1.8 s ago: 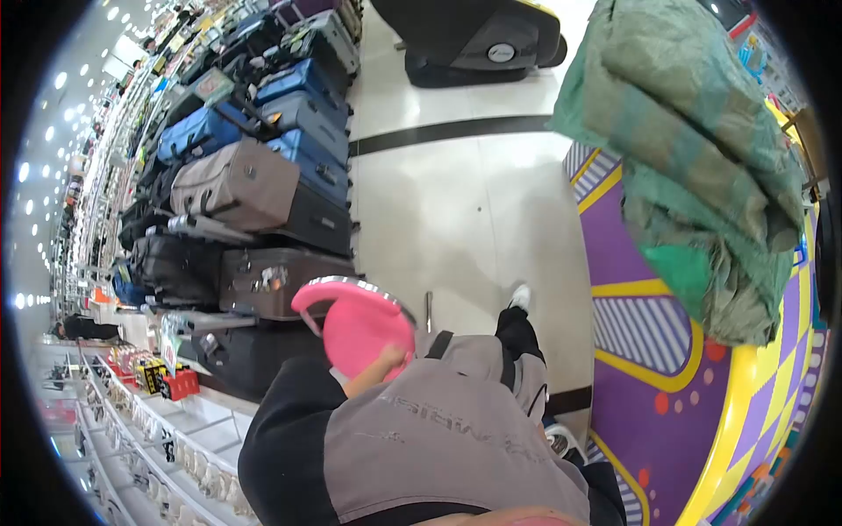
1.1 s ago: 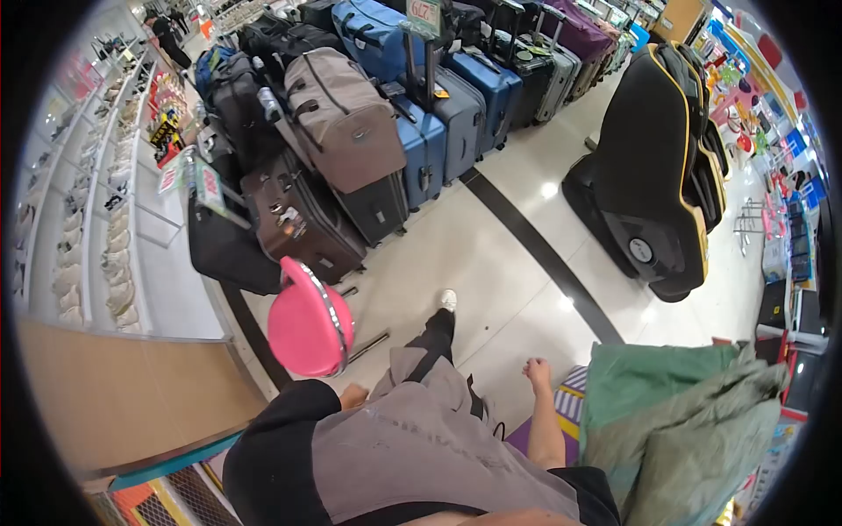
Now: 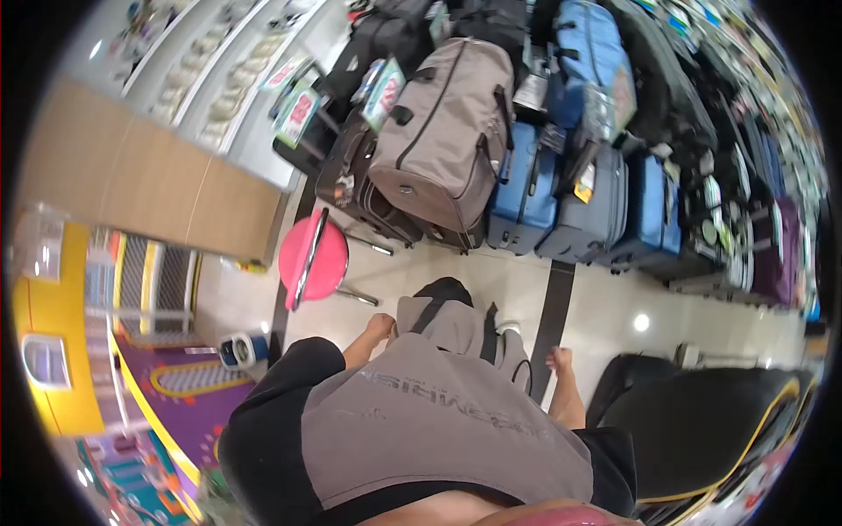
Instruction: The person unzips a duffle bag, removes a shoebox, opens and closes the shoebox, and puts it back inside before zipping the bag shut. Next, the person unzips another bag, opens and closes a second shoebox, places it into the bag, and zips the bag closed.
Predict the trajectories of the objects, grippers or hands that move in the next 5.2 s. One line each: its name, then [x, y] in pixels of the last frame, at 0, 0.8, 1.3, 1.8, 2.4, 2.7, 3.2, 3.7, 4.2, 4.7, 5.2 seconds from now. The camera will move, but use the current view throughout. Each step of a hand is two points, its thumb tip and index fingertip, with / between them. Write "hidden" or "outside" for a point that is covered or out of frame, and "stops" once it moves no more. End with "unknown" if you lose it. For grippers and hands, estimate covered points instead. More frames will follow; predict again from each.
gray-brown duffle bag: [443, 131] [448, 123] [460, 129] [456, 139] [454, 134] [453, 135] [454, 135] [453, 132] [452, 128] stops
left hand: [392, 328]/[390, 328] [431, 54]/[432, 50] [461, 50]/[460, 36] [454, 49]/[459, 36] stops
right hand: [552, 347]/[550, 351] [434, 148]/[445, 125] [451, 111]/[459, 100] [460, 51]/[470, 41] [459, 48]/[466, 39] [459, 49]/[464, 43] [464, 48]/[471, 45] [464, 47]/[468, 48] [463, 47]/[468, 49] [463, 48]/[468, 51] [453, 65]/[458, 68]

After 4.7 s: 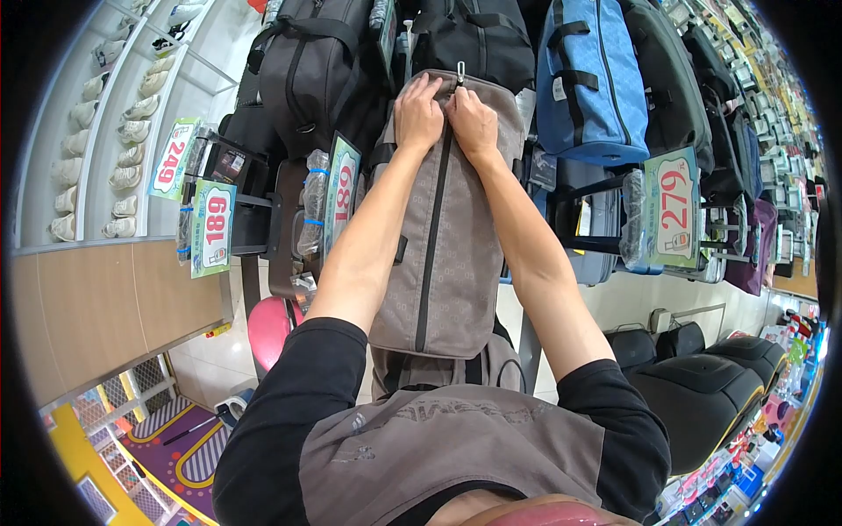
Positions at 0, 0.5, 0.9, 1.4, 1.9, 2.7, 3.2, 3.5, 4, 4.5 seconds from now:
gray-brown duffle bag: [441, 224] [446, 226] [443, 228] [438, 233] [432, 234] [479, 243] [512, 240] [513, 248] stops
white and red shoebox: hidden hidden hidden hidden hidden [425, 298] [425, 298] [442, 292] [437, 264] [436, 265]
left hand: [432, 99]/[438, 79] [430, 99]/[435, 80] [421, 99]/[424, 83] [426, 208]/[420, 175] [418, 281]/[411, 248] [384, 274]/[376, 240] [386, 283]/[367, 248] [443, 295]/[432, 262] [417, 247]/[379, 222] [406, 235]/[371, 216]
right hand: [453, 97]/[459, 101] [444, 141]/[451, 145] [407, 362]/[416, 356] [434, 346]/[439, 334] [422, 321]/[422, 313] [459, 319]/[476, 321] [511, 287]/[514, 282] [484, 285]/[501, 266] [478, 262]/[484, 264] [480, 261]/[464, 261]

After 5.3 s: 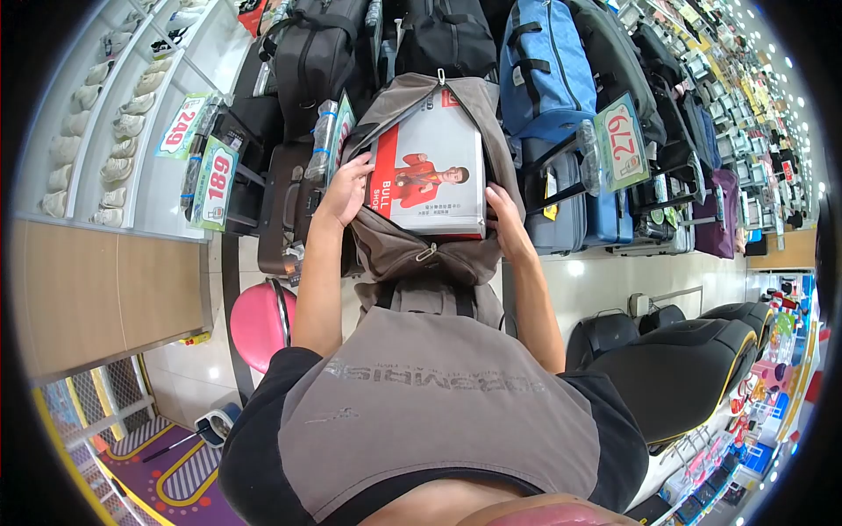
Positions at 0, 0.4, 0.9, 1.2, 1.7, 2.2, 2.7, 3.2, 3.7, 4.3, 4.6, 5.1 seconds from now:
gray-brown duffle bag: [428, 250] [420, 259] [424, 257] [381, 187] [414, 214] [475, 233] stops
white and red shoebox: [428, 168] [424, 178] [453, 174] [457, 199] [515, 198] [488, 187] [531, 180] [534, 204] [470, 209] [507, 244] [517, 247] [510, 259]
white tissue paper: hidden hidden hidden hidden hidden hidden hidden [527, 236] [527, 236] [499, 255] [490, 261] [676, 227]
left hand: [371, 164]/[373, 155] [365, 171]/[374, 158] [405, 199]/[392, 186] [361, 192]/[389, 183] [404, 179]/[396, 154] [407, 211]/[414, 206] [441, 203]/[439, 184] [437, 230]/[391, 197] [388, 256]/[405, 241] [441, 290]/[420, 228] [450, 296]/[422, 231] [446, 285]/[428, 233]
right hand: [488, 190]/[487, 186] [484, 194]/[485, 191] [508, 178]/[486, 176] [540, 217]/[513, 213] [594, 280]/[572, 254] [550, 249]/[524, 222] [534, 280]/[581, 204] [593, 246]/[622, 219] [547, 244]/[529, 248] [496, 275]/[507, 211] [511, 250]/[507, 226] [659, 233]/[668, 222]

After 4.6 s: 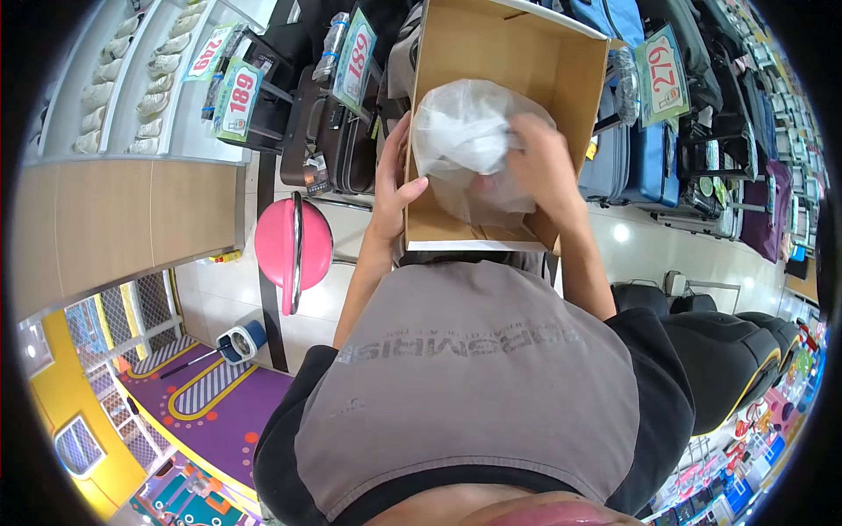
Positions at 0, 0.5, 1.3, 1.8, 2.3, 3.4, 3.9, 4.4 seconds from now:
gray-brown duffle bag: [403, 63] [403, 63] [403, 63] hidden hidden [464, 106] [431, 141] [439, 175]
white and red shoebox: [497, 125] [496, 144] [482, 121] [505, 99] [462, 99] [582, 114] [531, 143] [471, 96]
white tissue paper: [474, 147] [710, 143] [456, 136] [456, 136] hidden hidden hidden hidden
left hand: [425, 182]/[410, 119] [425, 172]/[421, 125] [411, 151]/[407, 115] [372, 127]/[400, 116] [392, 123]/[414, 109] [459, 115]/[446, 81] [384, 103]/[386, 72] [388, 94]/[390, 81]
right hand: [512, 150]/[507, 121] [693, 159]/[706, 153] [574, 169]/[547, 177] [680, 201]/[649, 166] [577, 183]/[552, 126] [605, 185]/[586, 164] [588, 175]/[556, 167] [531, 85]/[499, 88]

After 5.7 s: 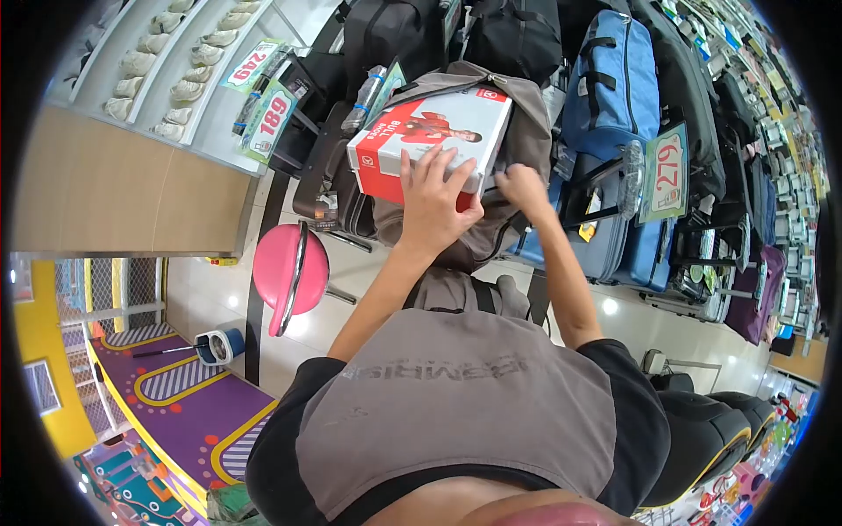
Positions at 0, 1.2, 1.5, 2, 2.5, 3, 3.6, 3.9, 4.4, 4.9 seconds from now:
gray-brown duffle bag: [507, 158] [463, 173] [461, 166] [464, 169] [469, 166] [483, 165] [501, 174] [508, 175] [499, 172] [445, 155]
white and red shoebox: [429, 142] [450, 150] [450, 150] [450, 150] [450, 150] hidden hidden hidden hidden hidden
left hand: [473, 198]/[473, 160] [399, 219]/[383, 224] [392, 243]/[384, 252] [430, 266]/[435, 279] [424, 260]/[430, 265] [422, 256]/[428, 261] [383, 207]/[382, 208] [479, 177]/[457, 171] [454, 172]/[431, 161] [389, 168]/[371, 171]
right hand: [502, 176]/[510, 180] [424, 194]/[428, 178] [411, 271]/[425, 245] [442, 270]/[442, 254] [448, 259]/[460, 257] [532, 59]/[544, 58] [552, 223]/[537, 231] [543, 197]/[538, 206] [532, 183]/[527, 186] [485, 167]/[483, 175]

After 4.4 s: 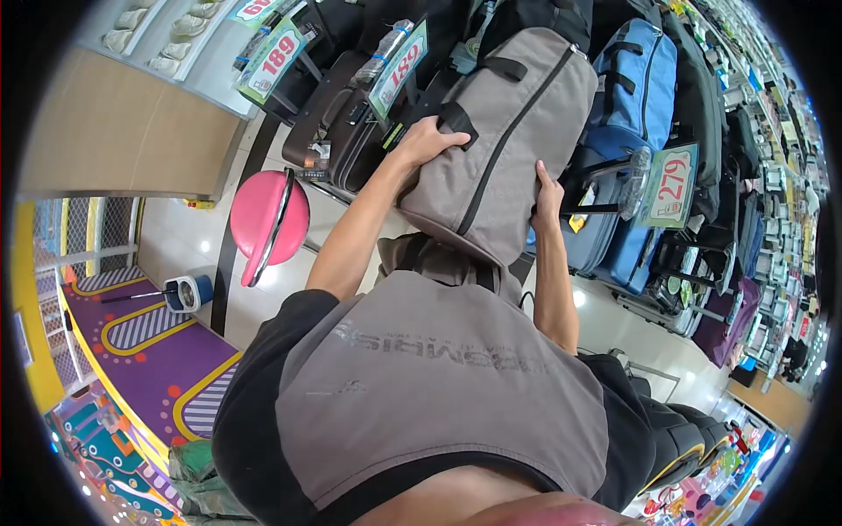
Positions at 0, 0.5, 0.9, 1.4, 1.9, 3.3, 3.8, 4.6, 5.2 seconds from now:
gray-brown duffle bag: [507, 147] [455, 123] [573, 217] stops
left hand: [467, 139]/[442, 124] [397, 123]/[374, 124] [478, 175]/[473, 151] [548, 282]/[547, 268] [477, 288]/[466, 282] [735, 268]/[728, 271] [736, 267]/[731, 271] [732, 268]/[728, 272] [740, 268]/[732, 272]
right hand: [539, 165]/[533, 167] [496, 140]/[490, 148] [506, 261]/[500, 268] [495, 358]/[489, 360] [522, 395]/[516, 397] [671, 311]/[666, 315] [662, 327]/[659, 332] [677, 319]/[671, 322] [724, 340]/[715, 335]

